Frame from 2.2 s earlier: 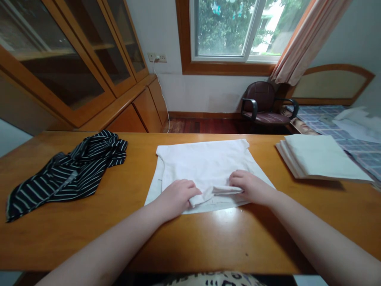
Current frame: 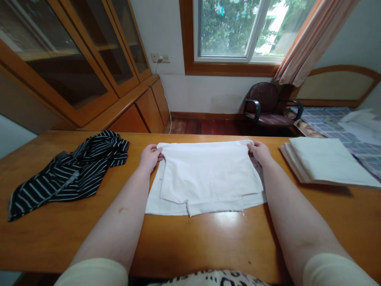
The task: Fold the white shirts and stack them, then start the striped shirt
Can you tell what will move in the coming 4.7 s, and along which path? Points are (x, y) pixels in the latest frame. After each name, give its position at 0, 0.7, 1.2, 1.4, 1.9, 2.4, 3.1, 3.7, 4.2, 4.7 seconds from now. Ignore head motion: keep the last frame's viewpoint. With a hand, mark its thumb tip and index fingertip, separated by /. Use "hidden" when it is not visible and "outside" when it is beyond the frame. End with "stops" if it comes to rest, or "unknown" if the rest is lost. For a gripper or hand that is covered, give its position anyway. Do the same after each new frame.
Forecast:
left hand: (162, 148)/(160, 148) (197, 167)/(195, 157) (182, 176)/(179, 163) unknown
right hand: (247, 144)/(248, 147) (214, 162)/(215, 151) (236, 177)/(241, 162) (231, 174)/(239, 160) (206, 153)/(210, 143) (229, 150)/(240, 143) (230, 150)/(240, 143) (249, 147)/(254, 144) (245, 149)/(250, 145) (246, 150)/(259, 141)

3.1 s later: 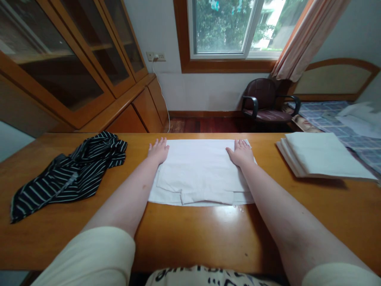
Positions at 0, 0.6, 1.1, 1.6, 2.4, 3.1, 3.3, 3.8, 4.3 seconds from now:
white collared shirt: (204, 171) (203, 173) (205, 172) (205, 173) (206, 175) (206, 163) (206, 163) (205, 173) (205, 174)
left hand: (168, 145)/(165, 138) (154, 150)/(155, 147) (171, 155)/(171, 149) (170, 155)/(162, 138) (173, 155)/(173, 150) (166, 154)/(162, 146) (164, 152)/(159, 147) (163, 159)/(164, 154) (172, 169)/(179, 160)
right hand: (227, 148)/(238, 141) (246, 144)/(251, 141) (242, 146)/(247, 142) (243, 147)/(256, 138) (241, 156)/(241, 152) (246, 150)/(251, 146) (248, 149)/(250, 146) (246, 159)/(245, 156) (242, 151)/(241, 148)

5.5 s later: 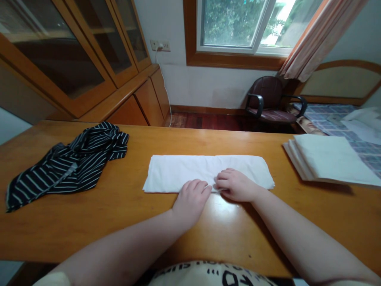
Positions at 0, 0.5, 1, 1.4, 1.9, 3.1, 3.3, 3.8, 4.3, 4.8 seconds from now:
left hand: (206, 196)/(210, 193) (202, 191)/(206, 191) (203, 191)/(207, 192) (205, 192)/(216, 188) (205, 192)/(216, 187) (155, 155)/(154, 150) (147, 157)/(148, 160) (160, 168)/(157, 166) (162, 167)/(160, 167) (155, 162)/(151, 152)
right hand: (221, 190)/(217, 190) (255, 184)/(251, 187) (264, 170)/(264, 173) (259, 168)/(262, 163) (228, 166)/(232, 154) (234, 164)/(239, 153) (239, 161)/(245, 151) (256, 158)/(258, 164) (254, 159)/(257, 165) (253, 159)/(259, 161)

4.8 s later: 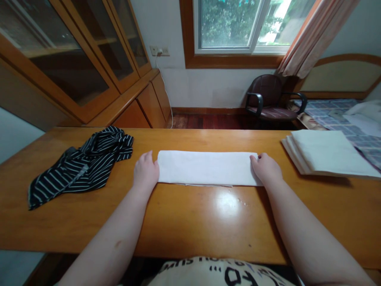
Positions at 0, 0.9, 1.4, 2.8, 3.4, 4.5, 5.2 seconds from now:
white collared shirt: (208, 168) (212, 167) (210, 169) (230, 168) (228, 172) stops
left hand: (160, 161)/(156, 152) (167, 161)/(158, 155) (166, 162)/(164, 162) (227, 167)/(225, 169) (206, 172)/(204, 170) (206, 198)/(208, 194) (208, 204)/(209, 190)
right hand: (252, 156)/(258, 157) (221, 172)/(226, 156) (218, 177)/(220, 159) (190, 197)/(196, 188) (223, 161)/(225, 165) (189, 156)/(194, 159) (210, 164)/(213, 152)

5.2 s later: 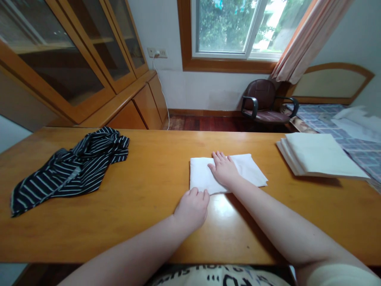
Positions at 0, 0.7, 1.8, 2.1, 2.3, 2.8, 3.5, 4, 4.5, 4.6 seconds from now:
white collared shirt: (226, 173) (227, 173) (230, 172) (233, 171) (227, 170) (230, 167) (236, 177) (235, 180) (225, 186) (225, 188)
left hand: (206, 206)/(207, 192) (216, 179)/(208, 160) (197, 163)/(194, 157) (213, 172)/(211, 159) (218, 176)/(206, 157) (222, 190)/(217, 161) (212, 192)/(231, 178) (232, 208)/(233, 185) (205, 165)/(208, 167) (207, 167)/(205, 172)
right hand: (208, 166)/(211, 154) (220, 161)/(222, 153) (217, 174)/(218, 164) (223, 168)/(218, 159) (229, 167)/(211, 163) (236, 164)/(221, 159) (239, 165)/(237, 163) (238, 161)/(242, 161) (232, 162)/(232, 160) (229, 162)/(232, 160)

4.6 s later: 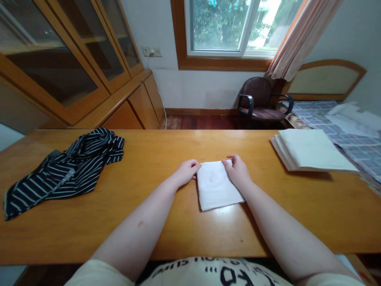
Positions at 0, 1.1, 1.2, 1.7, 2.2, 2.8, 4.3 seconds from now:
white collared shirt: (218, 184) (209, 182) (209, 182) (209, 182) (209, 182) (209, 182) (204, 193)
left hand: (202, 165)/(200, 170) (210, 179)/(209, 163) (210, 180)/(204, 163) (219, 178)/(213, 161) (219, 202)/(209, 169) (206, 189)/(184, 167) (196, 177)/(201, 168)
right hand: (224, 160)/(227, 158) (212, 177)/(211, 163) (212, 177)/(213, 163) (220, 170)/(218, 161) (228, 165)/(224, 157) (214, 180)/(221, 165) (221, 178)/(211, 175)

